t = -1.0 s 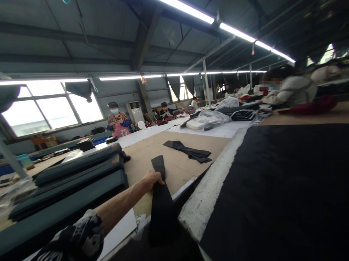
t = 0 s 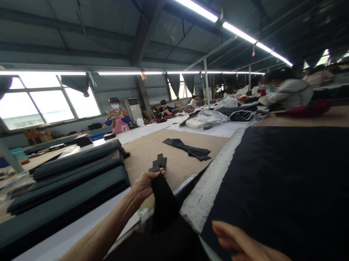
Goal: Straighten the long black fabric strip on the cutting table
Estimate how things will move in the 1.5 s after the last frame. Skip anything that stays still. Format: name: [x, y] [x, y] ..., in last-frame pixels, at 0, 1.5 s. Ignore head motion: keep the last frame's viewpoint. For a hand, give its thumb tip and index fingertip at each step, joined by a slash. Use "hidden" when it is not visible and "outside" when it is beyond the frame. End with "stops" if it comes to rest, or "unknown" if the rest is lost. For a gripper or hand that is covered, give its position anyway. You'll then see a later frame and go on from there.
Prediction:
left hand: [159, 169]/[161, 168] [155, 153]/[155, 153]
right hand: [173, 185]/[177, 171] [159, 219]/[160, 221]

